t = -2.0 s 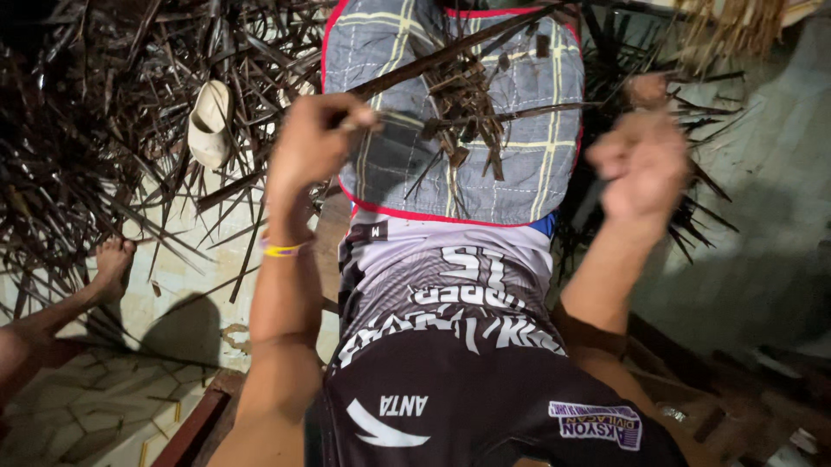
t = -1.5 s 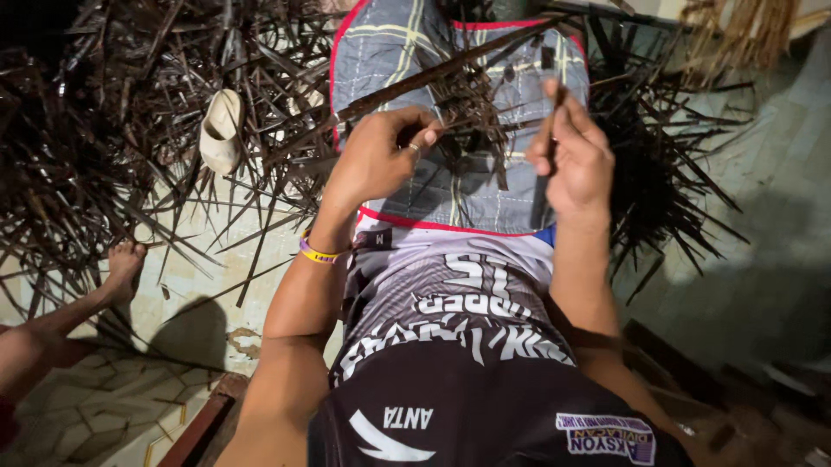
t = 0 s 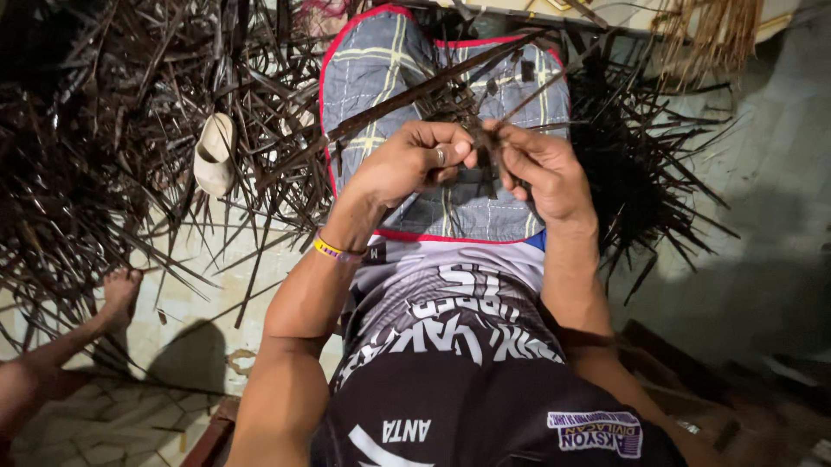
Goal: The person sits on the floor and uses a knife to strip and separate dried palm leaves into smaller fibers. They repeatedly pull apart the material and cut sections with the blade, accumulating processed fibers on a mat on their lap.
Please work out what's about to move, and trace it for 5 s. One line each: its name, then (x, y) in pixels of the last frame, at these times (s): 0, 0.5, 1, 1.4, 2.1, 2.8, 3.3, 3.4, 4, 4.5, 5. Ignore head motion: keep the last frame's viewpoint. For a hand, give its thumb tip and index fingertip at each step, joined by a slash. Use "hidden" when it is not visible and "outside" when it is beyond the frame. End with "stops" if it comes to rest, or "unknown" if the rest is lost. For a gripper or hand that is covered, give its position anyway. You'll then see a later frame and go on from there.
black-handled knife: (488, 153) (508, 157) (520, 163) (538, 163) (535, 157) (559, 154) (532, 164) (553, 151) (565, 134) (610, 141) (563, 138)
thin palm leaf midrib: (522, 104) (527, 121) (534, 125) (508, 138) (493, 131) (494, 142) (489, 141) (497, 138) (371, 78) (328, 94) (530, 101)
left hand: (471, 145)/(469, 162) (462, 156)/(467, 167) (462, 165)/(464, 186) (444, 164)/(446, 186) (438, 162)/(437, 186) (418, 173)/(414, 197) (420, 171)/(419, 191) (414, 172)/(413, 192) (381, 104)/(385, 106) (414, 93)/(411, 89) (462, 153)/(482, 180)
right hand: (504, 152)/(497, 127) (510, 145)/(496, 126) (517, 147)/(502, 123) (517, 154)/(499, 130) (529, 134)/(501, 131) (552, 134)/(541, 107) (527, 144)/(511, 117) (547, 134)/(531, 105) (573, 107)/(558, 97) (595, 126)/(602, 111) (549, 97)/(544, 86)

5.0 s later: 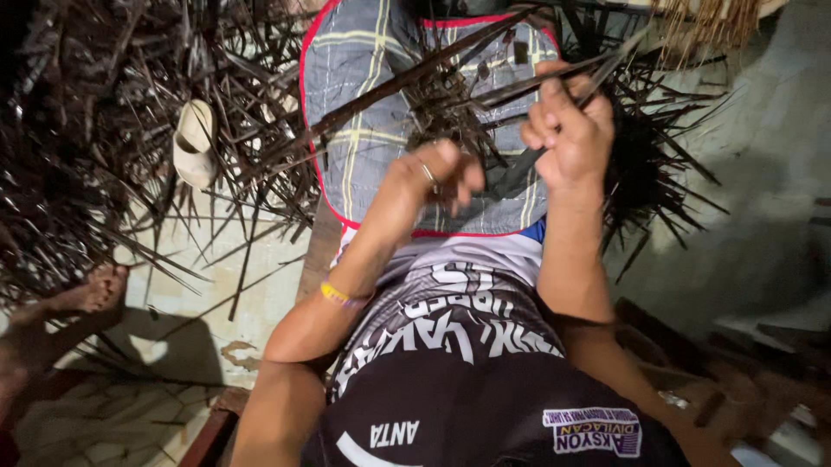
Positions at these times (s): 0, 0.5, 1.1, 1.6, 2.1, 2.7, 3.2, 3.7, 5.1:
black-handled knife: (561, 127) (577, 121) (476, 142) (475, 140) (546, 98) (453, 149) (456, 162) (487, 143) (504, 143)
thin palm leaf midrib: (526, 88) (503, 84) (518, 93) (502, 99) (457, 106) (489, 86) (492, 109) (487, 107) (445, 99)
left hand: (455, 148)/(476, 176) (454, 124)/(461, 117) (452, 139)/(452, 148) (449, 142)/(453, 161) (404, 150)/(416, 166) (428, 137)/(439, 139) (434, 144)/(431, 168) (432, 151)/(443, 154) (410, 135)/(419, 149)
right hand: (547, 84)/(541, 71) (545, 110)/(557, 84) (477, 142)/(468, 109) (480, 137)/(468, 121) (544, 80)/(543, 55) (459, 147)/(445, 113) (464, 157)/(448, 137) (494, 131)/(480, 103) (498, 142)/(482, 99)

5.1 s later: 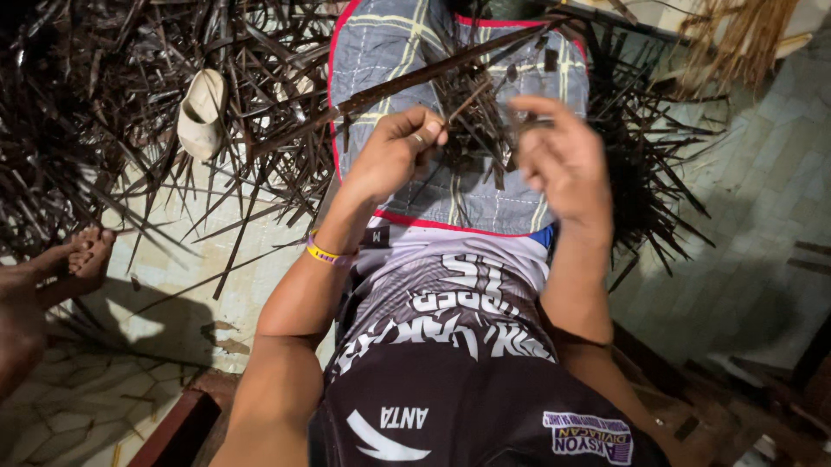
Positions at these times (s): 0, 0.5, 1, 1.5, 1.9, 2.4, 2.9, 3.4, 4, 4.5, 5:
black-handled knife: (532, 143) (523, 149) (546, 143) (490, 161) (495, 163) (598, 125) (519, 164) (528, 148) (551, 159) (530, 147) (481, 153)
thin palm leaf midrib: (478, 93) (506, 123) (520, 118) (501, 127) (502, 123) (495, 121) (527, 121) (495, 113) (543, 119) (513, 119) (548, 89)
left hand: (438, 125)/(445, 140) (457, 146)/(454, 168) (461, 147)/(462, 169) (460, 143)/(460, 163) (474, 142)/(470, 163) (444, 144)/(450, 158) (449, 151)/(463, 136) (456, 135)/(462, 136) (481, 151)/(490, 154) (467, 144)/(476, 146) (461, 139)/(471, 147)
right hand: (527, 141)/(517, 96) (526, 136)/(513, 106) (548, 127)/(535, 92) (486, 156)/(466, 123) (497, 146)/(481, 121) (613, 100)/(588, 80) (527, 136)/(508, 110) (540, 140)/(530, 103) (555, 128)/(542, 103) (537, 120)/(515, 95) (485, 153)/(472, 126)

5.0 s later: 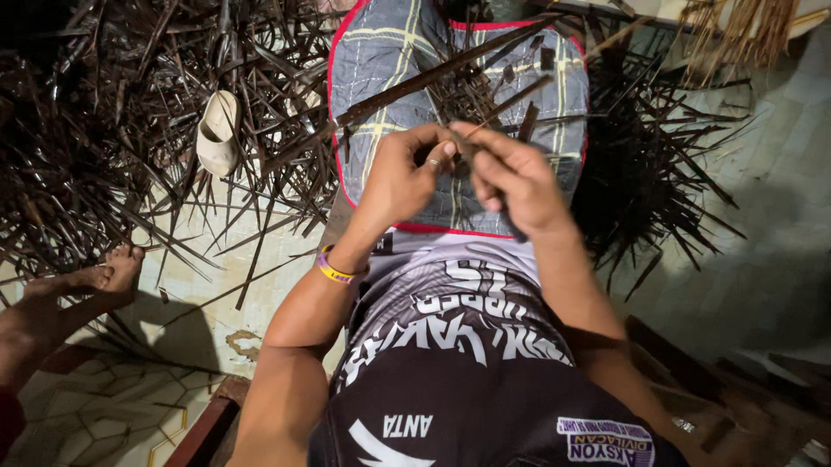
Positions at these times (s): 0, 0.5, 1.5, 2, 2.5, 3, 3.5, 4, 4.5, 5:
black-handled knife: (473, 156) (539, 140) (505, 156) (527, 147) (548, 139) (510, 175) (603, 132) (546, 153) (607, 141) (596, 188)
thin palm leaf midrib: (535, 88) (538, 96) (532, 104) (510, 108) (528, 102) (530, 120) (529, 124) (537, 116) (537, 122) (485, 153)
left hand: (453, 143)/(463, 151) (447, 161)/(462, 167) (453, 156)/(467, 162) (439, 153)/(450, 164) (442, 163)/(451, 172) (450, 161)/(462, 169) (424, 160)/(430, 176) (436, 163)/(442, 181) (398, 158)/(409, 165) (414, 146)/(419, 144)
right hand: (477, 156)/(462, 130) (545, 120)/(532, 89) (508, 137)/(492, 124) (516, 150)/(510, 134) (553, 116)/(536, 88) (507, 143)/(490, 122) (615, 102)/(595, 80) (541, 138)/(528, 124) (629, 100)/(590, 101) (554, 177)/(559, 172)

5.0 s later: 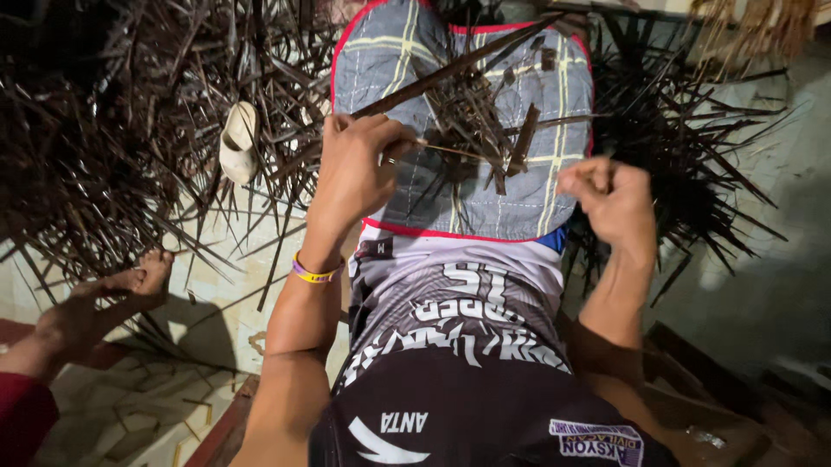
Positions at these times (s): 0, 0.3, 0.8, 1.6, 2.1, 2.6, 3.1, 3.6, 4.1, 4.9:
black-handled knife: (600, 188) (627, 195) (711, 129) (558, 126) (499, 144) (508, 146) (517, 142) (530, 123) (517, 138) (481, 127)
thin palm leaf midrib: (478, 156) (508, 156) (745, 53) hidden hidden hidden hidden hidden hidden hidden
broad dark palm leaf: hidden hidden hidden hidden outside outside outside (449, 17) (481, 21) (508, 33)
left hand: (407, 151)/(412, 149) (426, 125)/(440, 112) (433, 121)/(444, 122) (424, 114)/(428, 112) outside outside (373, 68)/(385, 53) (443, 101)/(442, 88) (421, 100)/(434, 94) (445, 119)/(448, 130)
right hand: (556, 178)/(561, 173) (589, 184)/(585, 180) (733, 80)/(721, 82) (518, 98)/(516, 96) (465, 141)/(469, 133) (470, 141)/(474, 138) (481, 139)/(490, 121) (515, 136)/(492, 126) (510, 131)/(486, 131) (487, 132)/(464, 152)

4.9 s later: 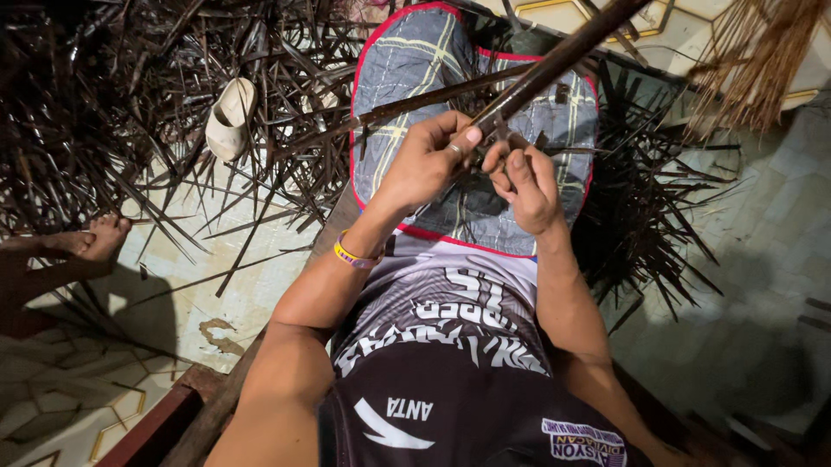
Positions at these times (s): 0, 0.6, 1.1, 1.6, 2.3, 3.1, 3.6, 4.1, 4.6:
black-handled knife: (509, 145) (502, 158) (501, 146) (503, 150) (488, 136) (507, 146) (537, 147) (529, 150) (556, 153)
broad dark palm leaf: (552, 65) (562, 68) (564, 74) (575, 90) (578, 85) (592, 96) (557, 116) (560, 119) (526, 132)
left hand: (476, 131)/(476, 143) (485, 144)/(480, 155) (491, 147)/(480, 165) (472, 142)/(471, 164) (474, 127)/(482, 127) (477, 123)/(474, 87) (461, 134)/(467, 138) (483, 116)/(484, 92) (474, 139)/(481, 140)
right hand: (516, 151)/(487, 166) (510, 162)/(483, 168) (509, 148)/(489, 164) (494, 148)/(496, 132) (479, 142)/(482, 133) (503, 138)/(508, 121) (538, 134)/(540, 126) (522, 144)/(532, 146) (555, 142)/(571, 144)

